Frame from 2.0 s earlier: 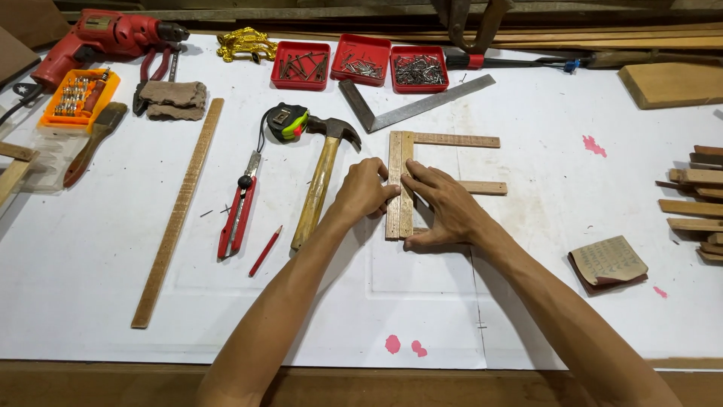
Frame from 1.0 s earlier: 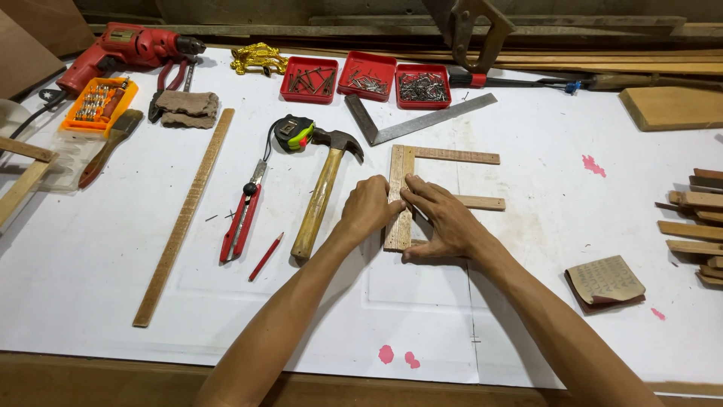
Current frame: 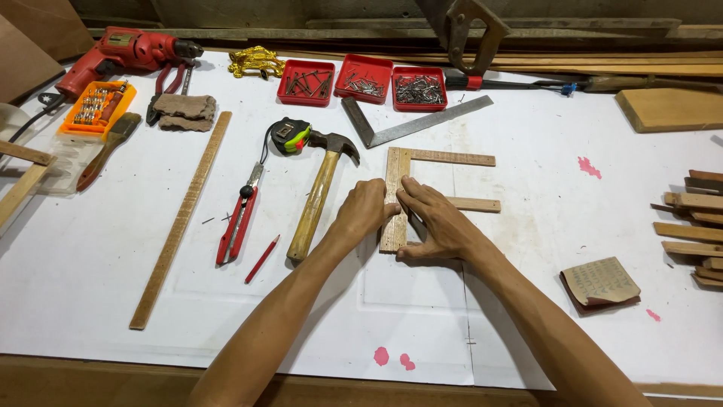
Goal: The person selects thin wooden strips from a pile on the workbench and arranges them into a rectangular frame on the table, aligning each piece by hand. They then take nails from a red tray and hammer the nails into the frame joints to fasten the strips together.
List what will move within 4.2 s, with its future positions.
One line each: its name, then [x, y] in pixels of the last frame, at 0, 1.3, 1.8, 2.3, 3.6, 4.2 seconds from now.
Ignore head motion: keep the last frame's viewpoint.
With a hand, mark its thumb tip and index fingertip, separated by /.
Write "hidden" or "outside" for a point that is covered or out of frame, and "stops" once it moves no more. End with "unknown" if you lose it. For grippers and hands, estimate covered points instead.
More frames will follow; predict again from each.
light wooden strip: [401, 201] [405, 203] [406, 205] [400, 203] [497, 212] [496, 214]
left hand: [400, 213]/[384, 202] [395, 210]/[391, 202] [396, 213]/[383, 209] [393, 209]/[384, 200] [505, 213]/[495, 199] [502, 213]/[488, 199]
right hand: [399, 257]/[400, 191] [415, 215]/[420, 185] [398, 204]/[418, 187] [395, 200]/[415, 183] [506, 218]/[502, 198] [504, 219]/[501, 201]

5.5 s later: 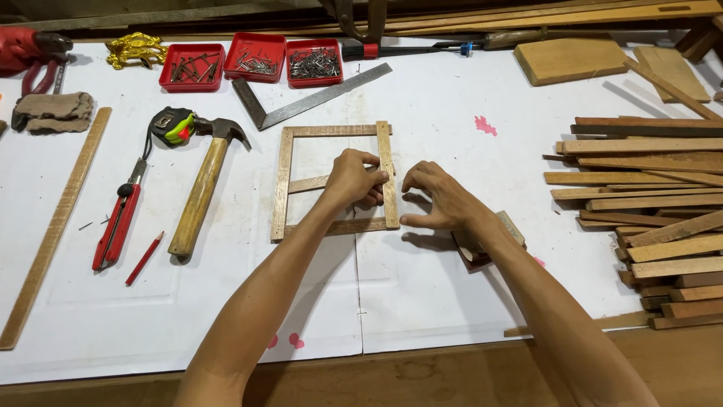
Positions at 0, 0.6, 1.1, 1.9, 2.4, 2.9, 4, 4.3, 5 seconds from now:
light wooden strip: [387, 175] [392, 178] [394, 179] [393, 177] [392, 161] stops
short wooden strip: [320, 182] [342, 171] stops
left hand: [387, 174]/[381, 166] [384, 169]/[375, 152] [391, 139]/[378, 150] [392, 136]/[380, 142] [382, 131]/[376, 136] [312, 138]/[306, 139] [292, 67]/[285, 62] [289, 72]/[283, 67] [292, 63]/[288, 56]
right hand: [403, 223]/[408, 195] [406, 158]/[407, 144] [403, 129]/[401, 119] [399, 125]/[400, 113] [402, 127]/[404, 114] [357, 122]/[358, 108] [319, 67]/[324, 63] [316, 73]/[319, 70] [304, 62]/[308, 55]

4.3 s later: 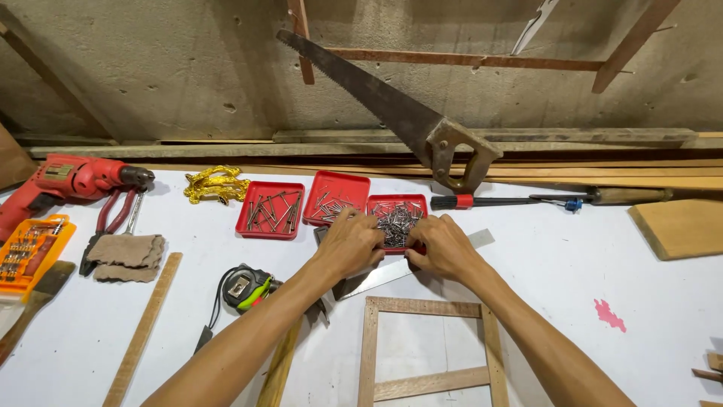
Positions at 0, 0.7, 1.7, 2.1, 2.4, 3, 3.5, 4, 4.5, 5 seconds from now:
claw hammer with wooden handle: [284, 356] [284, 356] [284, 356] [284, 356] [284, 356] [284, 356] [281, 362] [267, 373] outside outside
small bunch of nails: hidden hidden [363, 337] [344, 385] [331, 389] [332, 383] stops
left hand: [382, 253]/[375, 246] [382, 235]/[378, 227] [341, 364]/[337, 362] outside outside outside [287, 344]/[263, 330] [268, 357]/[258, 348] outside/[244, 405] outside
right hand: [411, 254]/[414, 249] [396, 235]/[399, 227] [364, 349]/[366, 341] outside/[340, 405] outside [269, 393]/[272, 381] [310, 298]/[308, 277] [296, 306]/[301, 302] [329, 373]/[328, 376] [366, 397]/[363, 386]

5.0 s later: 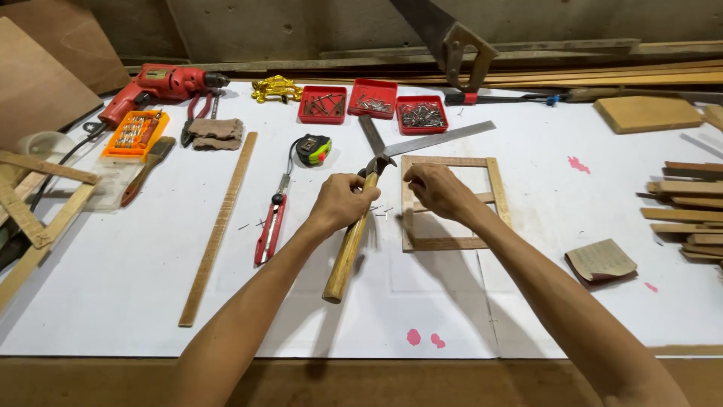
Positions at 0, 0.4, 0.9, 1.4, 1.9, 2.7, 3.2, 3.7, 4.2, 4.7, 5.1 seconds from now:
claw hammer with wooden handle: [356, 226] [427, 208] [447, 183] [459, 176] [460, 178] [472, 162] [476, 159] [478, 157] [468, 168] [469, 166] [473, 162]
small nail: [407, 184] [510, 167] [504, 155] [497, 153] [496, 155] [498, 154] [499, 152] [499, 153] [501, 152] hidden hidden
left hand: [377, 192]/[371, 195] [455, 180]/[448, 185] [475, 156]/[470, 163] [488, 154]/[485, 160] [490, 156]/[486, 160] [504, 141]/[498, 149] [506, 138]/[502, 147] [510, 136]/[505, 143] [493, 153]/[492, 161] [497, 147]/[494, 154] [507, 141]/[501, 148]
right hand: [411, 184]/[408, 181] [517, 167]/[514, 168] [508, 157]/[508, 156] [503, 151]/[502, 149] [501, 151]/[500, 152] [498, 155]/[500, 156] [501, 153]/[502, 153] [501, 155]/[502, 154] [500, 156]/[502, 155] [502, 152]/[501, 153] [499, 155]/[502, 149]

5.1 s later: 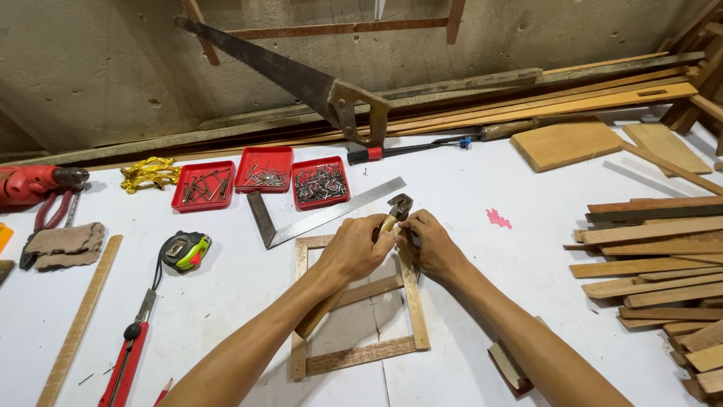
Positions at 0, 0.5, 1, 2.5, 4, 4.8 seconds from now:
claw hammer with wooden handle: [354, 267] [356, 267] [355, 273] [352, 270] [347, 286] [196, 351]
left hand: [390, 236]/[390, 239] [388, 237]/[389, 241] [383, 246]/[389, 249] [381, 244]/[390, 242] [373, 255]/[376, 246] [219, 334]/[214, 313]
right hand: [397, 238]/[402, 228] [395, 241]/[406, 230] [395, 240]/[408, 236] [396, 240]/[405, 232] [397, 249]/[406, 228] [267, 326]/[248, 283]

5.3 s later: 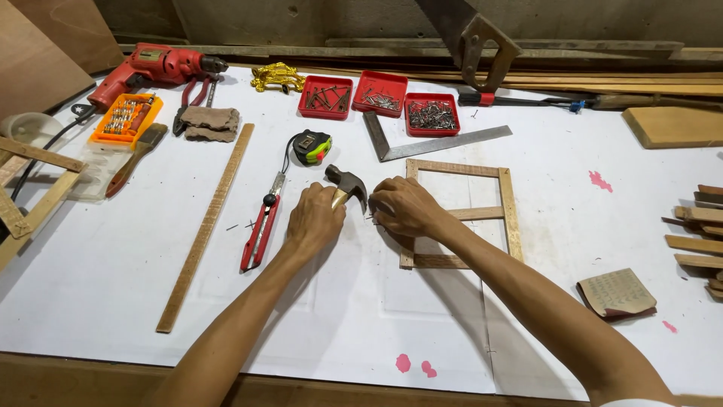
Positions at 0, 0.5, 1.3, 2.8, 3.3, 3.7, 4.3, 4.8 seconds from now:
thin wooden strip: [408, 240] [408, 240] [408, 240] [408, 205] [406, 204] [408, 205] [408, 208] [403, 210]
claw hammer with wooden handle: [321, 220] [320, 221] [313, 227] [330, 199] stops
left hand: [342, 209]/[335, 197] [355, 212]/[352, 197] [361, 222]/[358, 214] [423, 174]/[410, 170] [419, 171]/[407, 170] [422, 173]/[409, 172] [421, 176]/[407, 173] [426, 173]/[416, 148]
right hand: [378, 217]/[373, 201] [374, 214]/[378, 210] [372, 211]/[380, 212] [424, 150]/[422, 150] [424, 149]/[421, 146] [418, 152]/[415, 151] stops

